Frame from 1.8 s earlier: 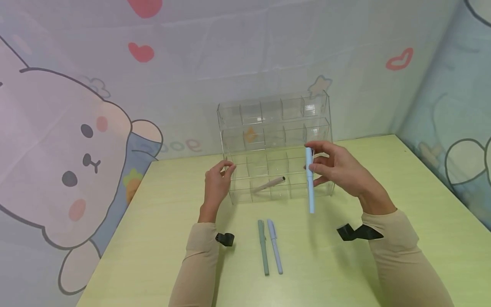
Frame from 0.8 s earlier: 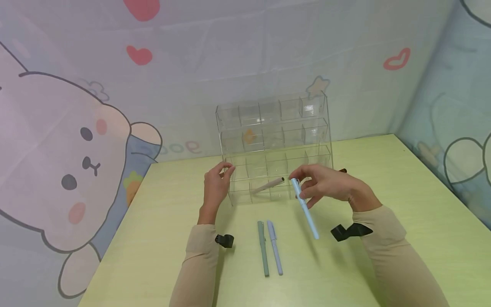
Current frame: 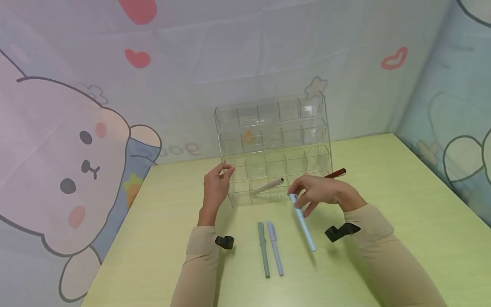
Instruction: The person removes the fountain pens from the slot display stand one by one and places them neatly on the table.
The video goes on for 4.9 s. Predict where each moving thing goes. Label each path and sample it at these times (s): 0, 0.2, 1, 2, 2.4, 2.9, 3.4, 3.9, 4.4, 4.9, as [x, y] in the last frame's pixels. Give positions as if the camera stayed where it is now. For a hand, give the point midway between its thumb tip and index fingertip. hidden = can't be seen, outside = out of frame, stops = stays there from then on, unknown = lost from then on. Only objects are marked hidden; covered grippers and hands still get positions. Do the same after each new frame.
light blue fountain pen: [303, 223] [302, 223] [301, 234] [289, 243] [291, 245] [289, 247] stops
right hand: [288, 198] [288, 199] [285, 209] [278, 220] [277, 221] [276, 221] [276, 221] [276, 221] [276, 220] [274, 210]

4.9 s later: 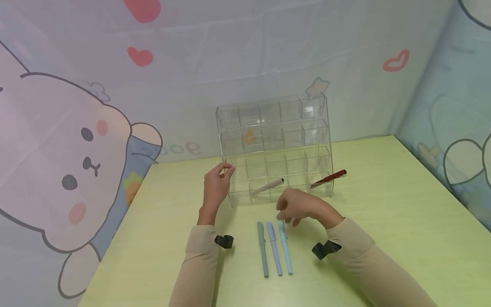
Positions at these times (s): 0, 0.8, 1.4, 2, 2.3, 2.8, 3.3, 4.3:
right hand: [274, 210] [295, 184] [320, 161] [326, 165] [325, 167] [323, 172] [325, 177] [326, 169]

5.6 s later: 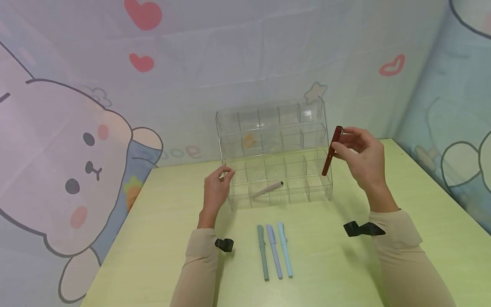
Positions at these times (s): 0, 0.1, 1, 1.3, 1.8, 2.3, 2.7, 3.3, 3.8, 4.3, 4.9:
dark red fountain pen: [331, 151] [331, 152] [317, 159] [310, 170] [306, 191] [306, 206] [305, 215] [302, 224] [298, 232] [294, 241] [293, 244]
right hand: [329, 139] [328, 139] [316, 140] [307, 149] [298, 169] [296, 183] [291, 192] [288, 201] [284, 209] [282, 218] [282, 221]

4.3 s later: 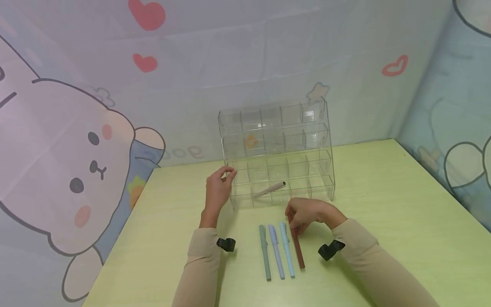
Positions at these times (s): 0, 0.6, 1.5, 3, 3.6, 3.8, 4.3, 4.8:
right hand: [284, 218] [284, 221] [286, 224] [282, 205] [282, 180] [281, 177] [280, 172] [272, 182]

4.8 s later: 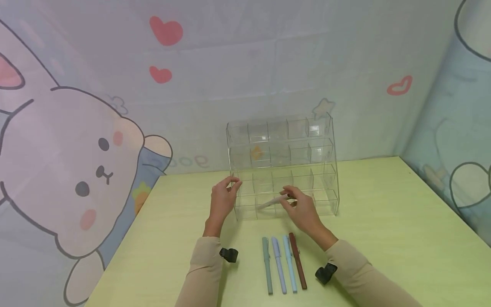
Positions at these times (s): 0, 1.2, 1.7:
beige fountain pen: [274, 201] [276, 198] [286, 190]
right hand: [277, 192] [280, 188] [292, 176]

